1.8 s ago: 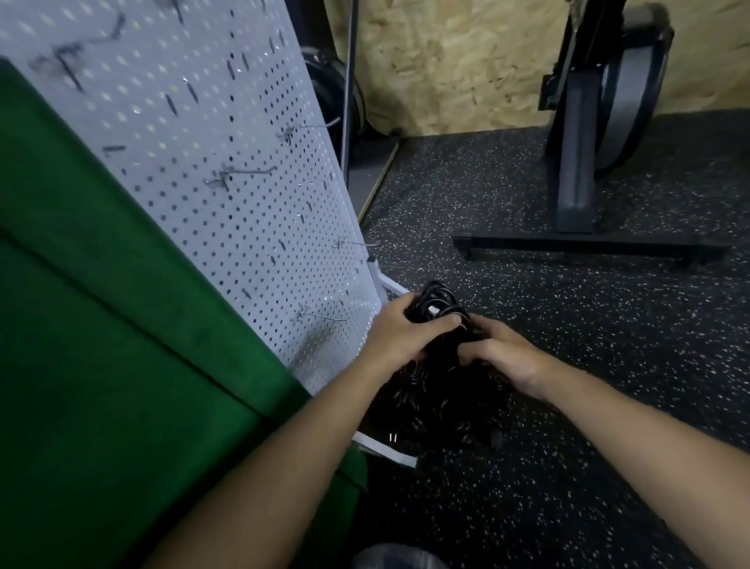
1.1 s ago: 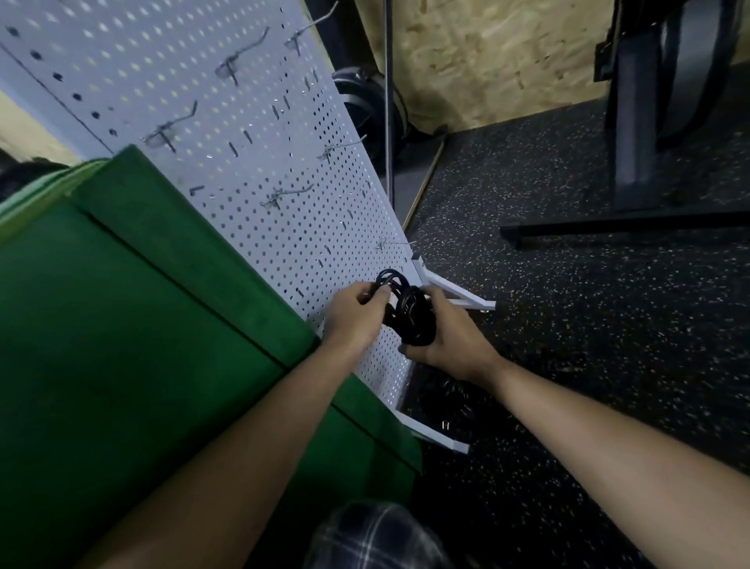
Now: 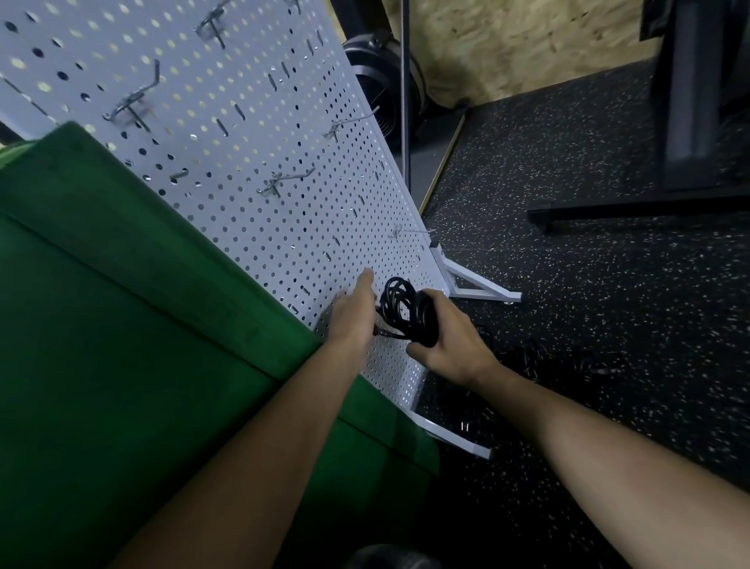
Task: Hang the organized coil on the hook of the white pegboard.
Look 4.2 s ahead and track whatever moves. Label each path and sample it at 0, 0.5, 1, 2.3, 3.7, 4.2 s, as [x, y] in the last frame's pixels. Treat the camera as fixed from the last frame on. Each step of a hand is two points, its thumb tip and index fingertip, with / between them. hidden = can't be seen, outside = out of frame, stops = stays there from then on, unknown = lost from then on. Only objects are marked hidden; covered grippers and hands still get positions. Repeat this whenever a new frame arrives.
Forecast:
small coiled black power cord: hidden hidden hidden [524, 374] [516, 267] [476, 245]
left hand: [373, 266]/[373, 291] [359, 260]/[360, 294] [377, 283]/[379, 309] [501, 386]/[490, 361] [480, 252]/[473, 247] [416, 256]/[415, 217]
right hand: [405, 346]/[417, 295] [404, 346]/[407, 298] [398, 343]/[397, 296] [531, 389]/[528, 330] [514, 259]/[516, 249] [480, 230]/[479, 221]

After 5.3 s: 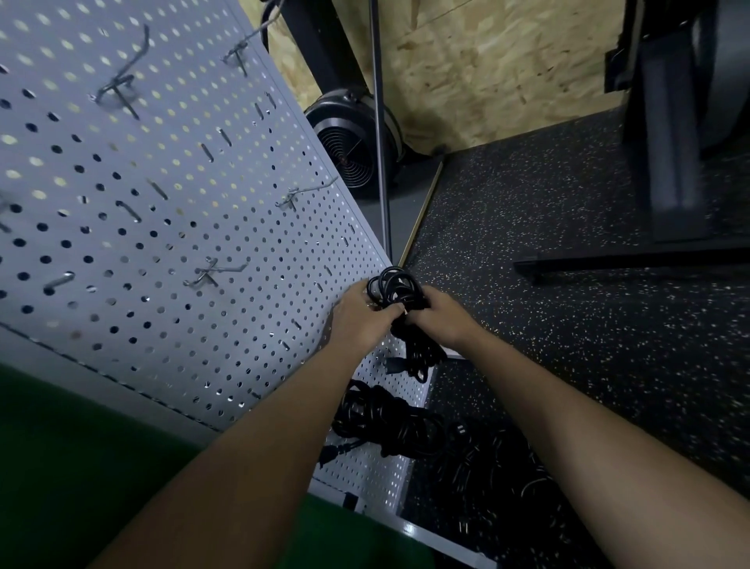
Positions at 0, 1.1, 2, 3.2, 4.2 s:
small coiled black power cord: [407, 317] [418, 341] stops
large coiled black power cord: hidden hidden [561, 486] [391, 350] [276, 272]
left hand: [403, 306]/[382, 284] [521, 433]/[511, 382] [525, 481]/[521, 508] [294, 339]/[264, 263] [194, 289]/[226, 252]
right hand: [399, 319]/[402, 301] [527, 447]/[516, 387] [598, 511]/[596, 461] [381, 418]/[404, 278] [261, 331]/[302, 189]

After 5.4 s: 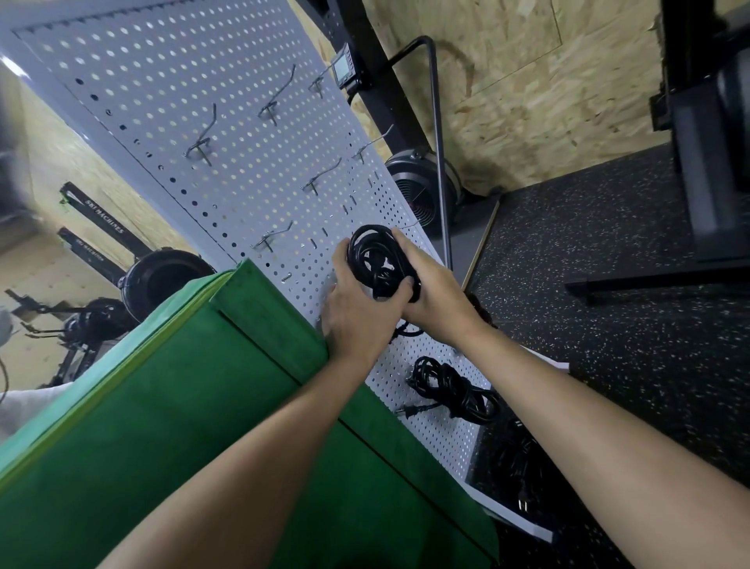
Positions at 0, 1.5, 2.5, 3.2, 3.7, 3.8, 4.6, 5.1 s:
large coiled black power cord: [383, 270] [376, 274] [373, 289] stops
loosely coiled black power cord: hidden hidden hidden [621, 445] [651, 441] [641, 405] [511, 249] [453, 234]
left hand: [412, 277]/[347, 239] [387, 275]/[342, 256] [461, 321]/[445, 266] [617, 463]/[593, 444] [658, 469]/[653, 465] [647, 426]/[643, 428] [457, 261]/[464, 244] [405, 237]/[400, 229]
right hand: [388, 296]/[396, 230] [375, 299]/[377, 241] [466, 326]/[464, 271] [633, 455]/[622, 403] [655, 443]/[669, 417] [625, 408]/[660, 394] [492, 272]/[500, 244] [437, 253]/[446, 227]

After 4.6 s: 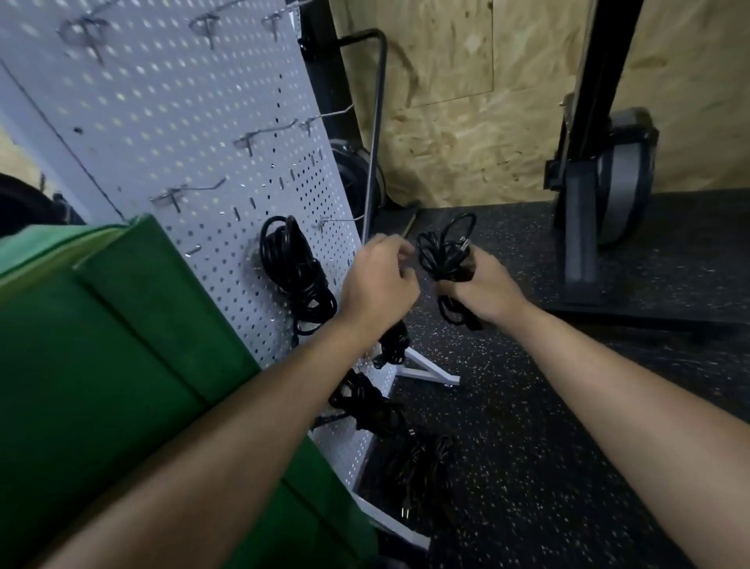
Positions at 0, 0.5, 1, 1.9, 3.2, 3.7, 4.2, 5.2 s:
loosely coiled black power cord: [450, 267] [395, 238] [376, 224] [358, 249] stops
knotted black power cord bundle: hidden hidden hidden hidden hidden [428, 457] [467, 426] [444, 258]
left hand: [402, 270]/[411, 253] [348, 231]/[341, 221] [356, 242]/[341, 222] [349, 238]/[335, 205] [464, 406]/[457, 387] [451, 478]/[424, 450] [477, 417]/[474, 423] [423, 244]/[426, 233]
right hand: [430, 287]/[441, 260] [376, 256]/[388, 231] [360, 243]/[370, 224] [348, 269]/[362, 245] [468, 386]/[464, 341] [477, 414]/[467, 373] [501, 407]/[478, 361] [434, 254]/[453, 231]

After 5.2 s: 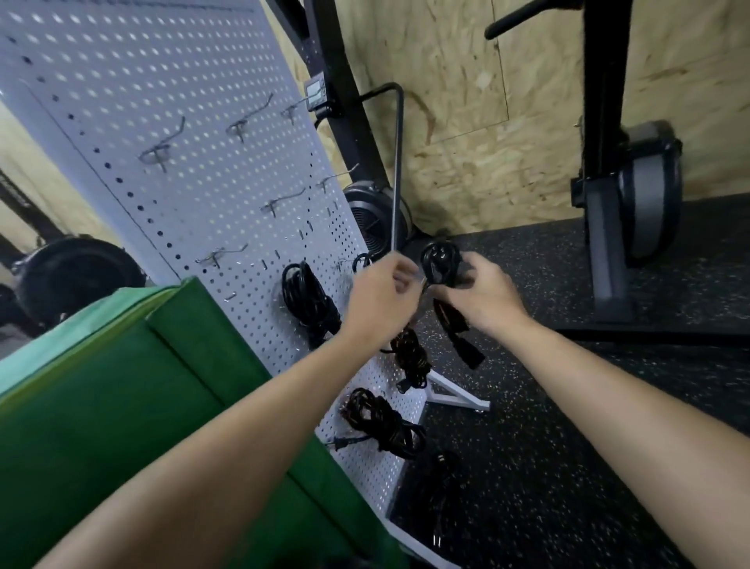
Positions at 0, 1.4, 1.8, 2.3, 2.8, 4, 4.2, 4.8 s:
knotted black power cord bundle: [446, 287] [312, 208] [310, 210] stops
thick coiled black power cord: [438, 490] [438, 490] [438, 490] [438, 490] [438, 490] [504, 408] [481, 335] [390, 227]
left hand: [413, 279]/[416, 269] [295, 182]/[291, 179] [314, 212]/[277, 184] [356, 262]/[343, 230] [446, 366]/[450, 351] [512, 412]/[505, 403] [494, 347]/[491, 337] [374, 142]/[378, 133]
right hand: [427, 286]/[445, 264] [304, 214]/[308, 190] [316, 222]/[311, 196] [362, 274]/[373, 230] [465, 349]/[469, 315] [492, 375]/[510, 391] [472, 322]/[493, 318] [383, 230]/[409, 190]

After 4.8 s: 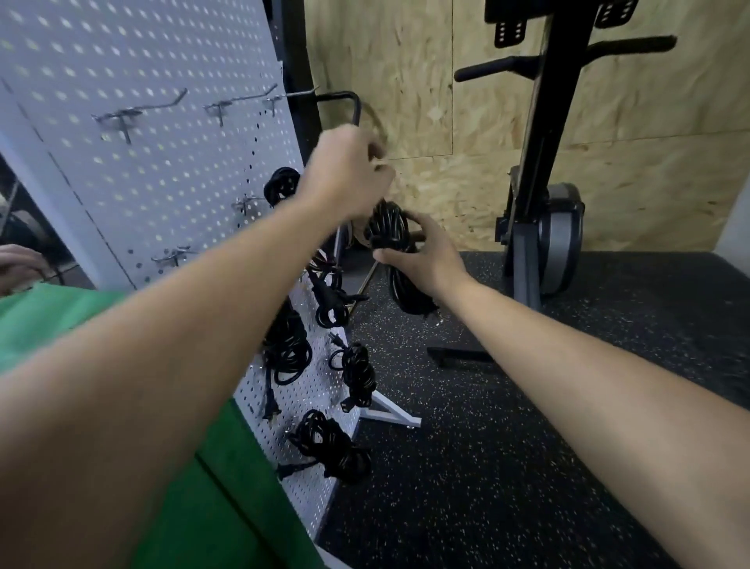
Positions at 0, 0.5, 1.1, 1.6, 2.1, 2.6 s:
thick coiled black power cord: [400, 255] [364, 198] [340, 176] [333, 188] [322, 182] [317, 188]
left hand: [382, 162]/[383, 153] [312, 168]/[316, 172] [291, 185]/[305, 194] [290, 185]/[301, 190] [293, 185]/[305, 185] [294, 177]/[323, 168]
right hand: [373, 251]/[399, 214] [353, 206]/[377, 169] [333, 189]/[356, 153] [320, 195]/[349, 165] [313, 194]/[342, 161] [309, 215]/[336, 175]

